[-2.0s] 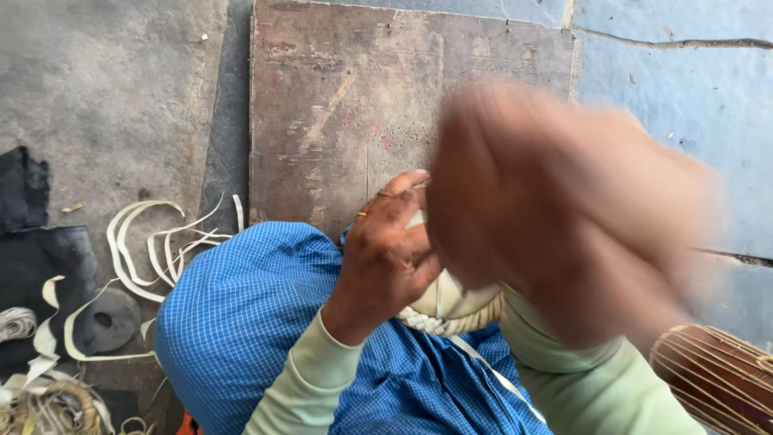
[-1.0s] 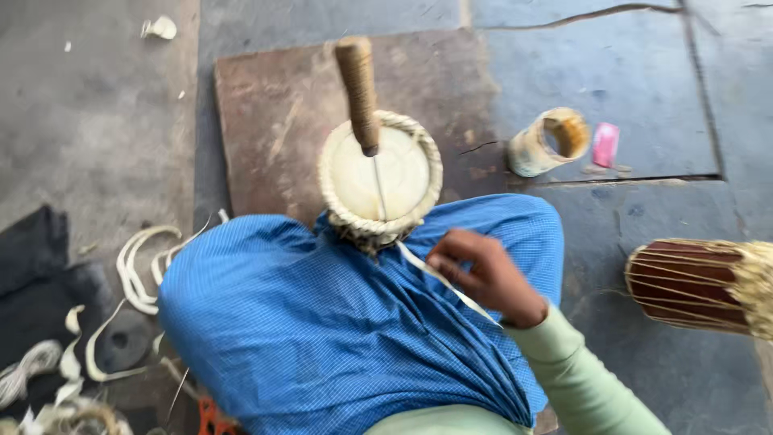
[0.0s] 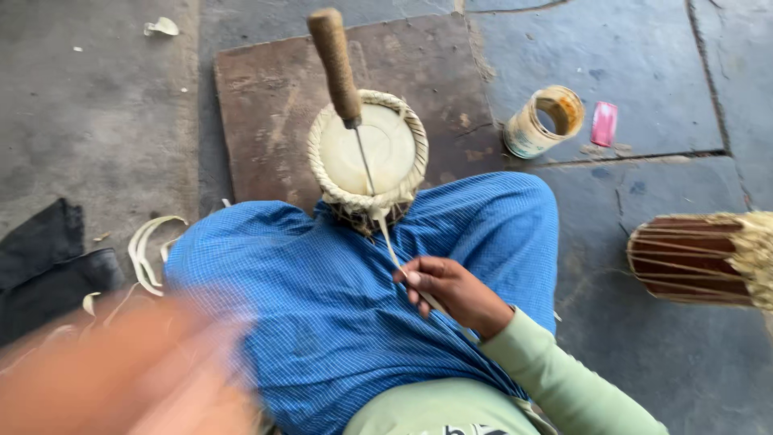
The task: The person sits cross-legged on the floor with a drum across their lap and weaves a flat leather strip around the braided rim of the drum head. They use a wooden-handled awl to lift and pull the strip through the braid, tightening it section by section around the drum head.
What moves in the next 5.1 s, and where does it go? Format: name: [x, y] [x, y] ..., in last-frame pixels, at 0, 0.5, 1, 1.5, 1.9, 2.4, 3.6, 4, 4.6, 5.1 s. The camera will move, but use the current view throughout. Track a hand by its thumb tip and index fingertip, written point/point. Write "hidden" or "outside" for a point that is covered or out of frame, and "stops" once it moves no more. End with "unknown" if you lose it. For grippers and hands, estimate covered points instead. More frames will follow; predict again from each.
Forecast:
small drum with braided rim: [367, 157] [367, 157] [367, 157] [367, 157] [367, 157] [367, 157] [353, 160] [368, 138] [358, 143] [367, 142]
wooden-handled awl: [345, 97] [345, 97] [345, 97] [345, 97] [345, 97] [345, 97] [340, 58] [338, 77] [433, 267] [415, 311]
long cream leather strip: [413, 285] [392, 287] [397, 280] [369, 290] [370, 265] [369, 265] [371, 256] [375, 258] [379, 229] [382, 219]
left hand: outside/[124, 340] [370, 231]/[384, 234] [378, 241]/[391, 227] [406, 268]/[407, 261] [369, 226]/[368, 224] [376, 225]/[374, 224] [384, 223]/[370, 215] [391, 218]/[390, 196] [384, 208]/[387, 189] [378, 204]/[375, 192]
right hand: [410, 274]/[399, 282] [403, 304]/[394, 314] [470, 269]/[468, 264] [416, 260]/[420, 238] [425, 255]/[425, 239] [404, 251]/[401, 235] [311, 44]/outside [324, 76]/[346, 6] [432, 307]/[394, 288] [383, 195]/[388, 179]

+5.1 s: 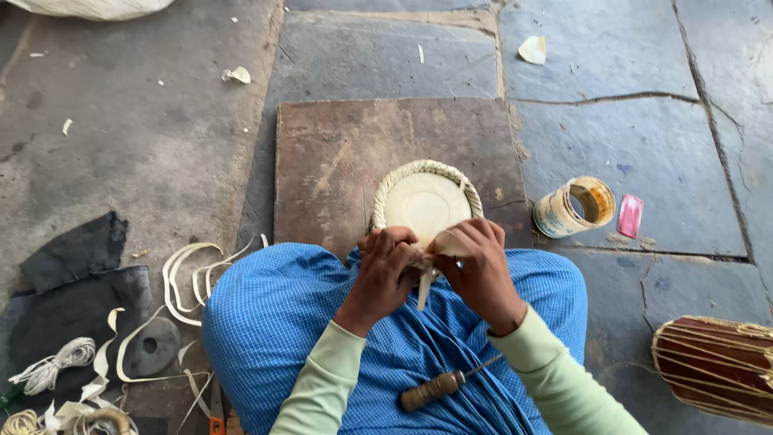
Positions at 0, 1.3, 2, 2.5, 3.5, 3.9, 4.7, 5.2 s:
small drum with braided rim: [426, 213] [426, 220] [434, 226] [439, 227] [435, 230] [433, 234] [428, 246] [429, 244]
wooden-handled awl: [444, 384] [444, 384] [472, 377] [566, 157] [389, 125] [500, 168] [633, 397] [647, 412]
long cream leather strip: [425, 284] [446, 231] [482, 185] [471, 151] [483, 108] [457, 154] [468, 173] [464, 167]
left hand: [419, 268]/[420, 257] [438, 278]/[426, 265] [442, 222]/[430, 219] [446, 222]/[431, 216] [448, 224]/[436, 210] [445, 231]/[429, 226] [437, 251]/[435, 253] [435, 243]/[428, 241]
right hand: [427, 260]/[435, 246] [453, 203]/[453, 198] [424, 416]/[416, 400] [604, 145]/[622, 110] [396, 61]/[381, 101] [578, 113]/[553, 134] outside/[651, 398] outside/[651, 433]

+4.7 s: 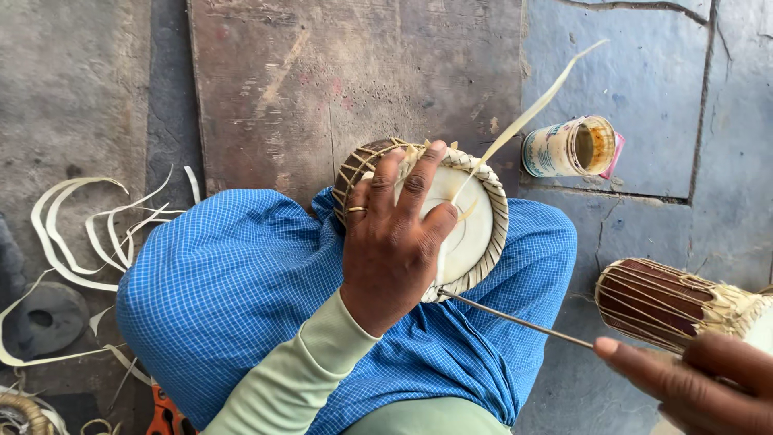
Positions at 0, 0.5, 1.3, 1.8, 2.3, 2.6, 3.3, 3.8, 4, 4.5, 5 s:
small drum with braided rim: [442, 220] [443, 217] [435, 173] [440, 171] [428, 170] [421, 173] stops
wooden-handled awl: [598, 348] [602, 355] [512, 315] [497, 350] [497, 350] [497, 350] [532, 376] [504, 358] [498, 350] [476, 327] [480, 331]
long cream leather strip: [517, 123] [513, 114] [479, 56] [487, 115] stops
short cream leather strip: hidden hidden hidden [469, 244] [452, 246] [424, 231] [409, 227] [417, 228] [414, 222] [407, 219] [422, 211]
left hand: [443, 217]/[439, 219] [441, 206]/[432, 202] [432, 161]/[417, 150] [458, 233]/[461, 228] [442, 251]/[444, 247] [419, 249]/[412, 243] [401, 220]/[384, 225] [416, 211]/[395, 219] [409, 208]/[390, 220] [404, 210]/[387, 225] [428, 221]/[413, 224]
right hand: [654, 392]/[610, 346] [632, 406]/[599, 370] [521, 349]/[518, 302] [494, 302]/[489, 264] [458, 270]/[459, 261] [453, 266]/[449, 264] outside unknown

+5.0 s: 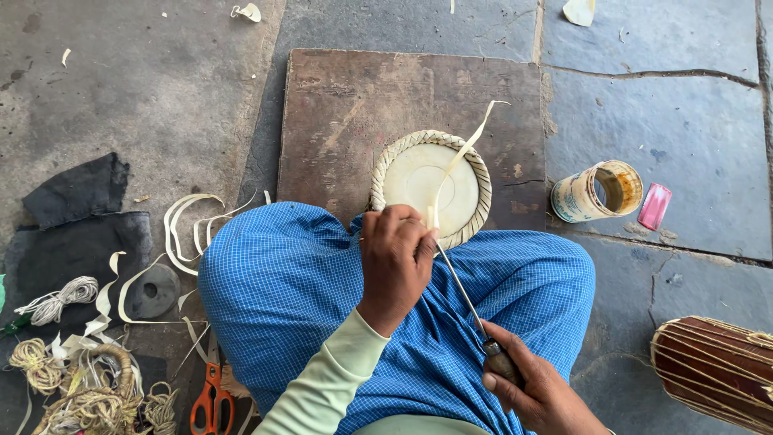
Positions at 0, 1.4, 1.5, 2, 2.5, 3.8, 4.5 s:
small drum with braided rim: [430, 191] [435, 188] [439, 187] [449, 202] [453, 227] [445, 196] [443, 198]
wooden-handled awl: [494, 352] [489, 397] [489, 397] [489, 397] [489, 397] [606, 228] [621, 278]
long cream leather strip: [465, 150] [465, 150] [465, 150] [520, 172] [537, 198] [492, 130] [488, 132]
short cream leather strip: [429, 220] [461, 267] [465, 270] [443, 255] [455, 290] [467, 290] [467, 290]
left hand: [438, 234]/[425, 235] [445, 219]/[430, 205] [454, 213]/[439, 201] [457, 185]/[458, 173] [462, 209]/[458, 209] [454, 187]/[448, 173] [452, 189]/[446, 175]
right hand: [484, 374]/[480, 321] [525, 264]/[497, 278] [508, 254]/[474, 266] [454, 261]/[435, 268] [465, 291]/[453, 308] [742, 243]/[706, 227] [752, 333]/[736, 277]

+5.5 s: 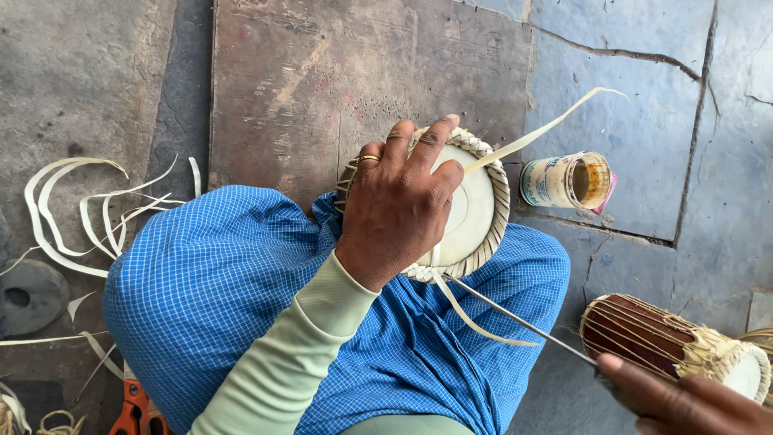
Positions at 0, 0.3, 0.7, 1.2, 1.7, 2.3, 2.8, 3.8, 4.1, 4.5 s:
wooden-handled awl: [604, 370] [567, 378] [503, 365] [470, 359] [514, 413] [514, 413] [514, 413] [470, 359] stops
long cream leather strip: [529, 139] [525, 138] [528, 137] [541, 136] [508, 249] [548, 227] [498, 245] [439, 189] [441, 193] [445, 201]
left hand: [444, 180]/[436, 178] [442, 180]/[435, 176] [439, 172]/[436, 166] [450, 162]/[452, 153] [486, 228]/[490, 222] [474, 279]/[467, 215] [479, 289]/[445, 244] [418, 221]/[401, 225] [416, 225]/[404, 227] [440, 238]/[424, 237]
right hand: [632, 408]/[604, 364] [596, 405]/[582, 365] [499, 386]/[504, 355] [485, 359]/[464, 322] [517, 267]/[509, 256] [610, 269]/[597, 271] [494, 269]/[496, 253] [446, 375]/[450, 314] [446, 365]/[445, 307] [448, 363]/[448, 322]

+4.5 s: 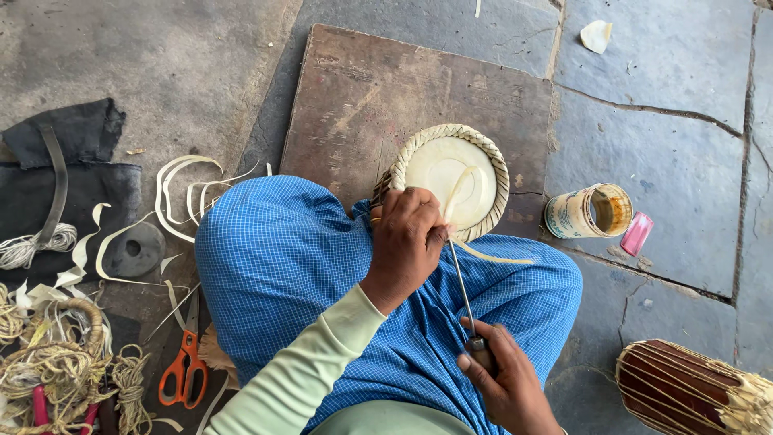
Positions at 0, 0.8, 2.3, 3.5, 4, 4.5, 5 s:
small drum with braided rim: [447, 184] [452, 183] [440, 220] [457, 182] [457, 181] [445, 172] [435, 165]
wooden-handled awl: [476, 346] [469, 432] [492, 415] [440, 400] [432, 398] [460, 400] [517, 303]
long cream leather strip: [457, 193] [486, 202] [480, 318] [473, 281] [472, 269] [567, 237] [536, 69]
short cream leather strip: [489, 256] [489, 256] [489, 256] [489, 256] [489, 256] [473, 235] [507, 146]
left hand: [453, 227]/[439, 225] [444, 242]/[438, 235] [423, 303]/[416, 268] [333, 160]/[343, 161] [448, 246]/[463, 229] [454, 216]/[444, 217] [450, 149]/[446, 140]
right hand: [460, 357]/[463, 321] [482, 433]/[477, 416] [515, 355]/[496, 365] [473, 390]/[477, 392] [472, 378]/[476, 385] [483, 383]/[493, 397] [519, 327]/[526, 292]

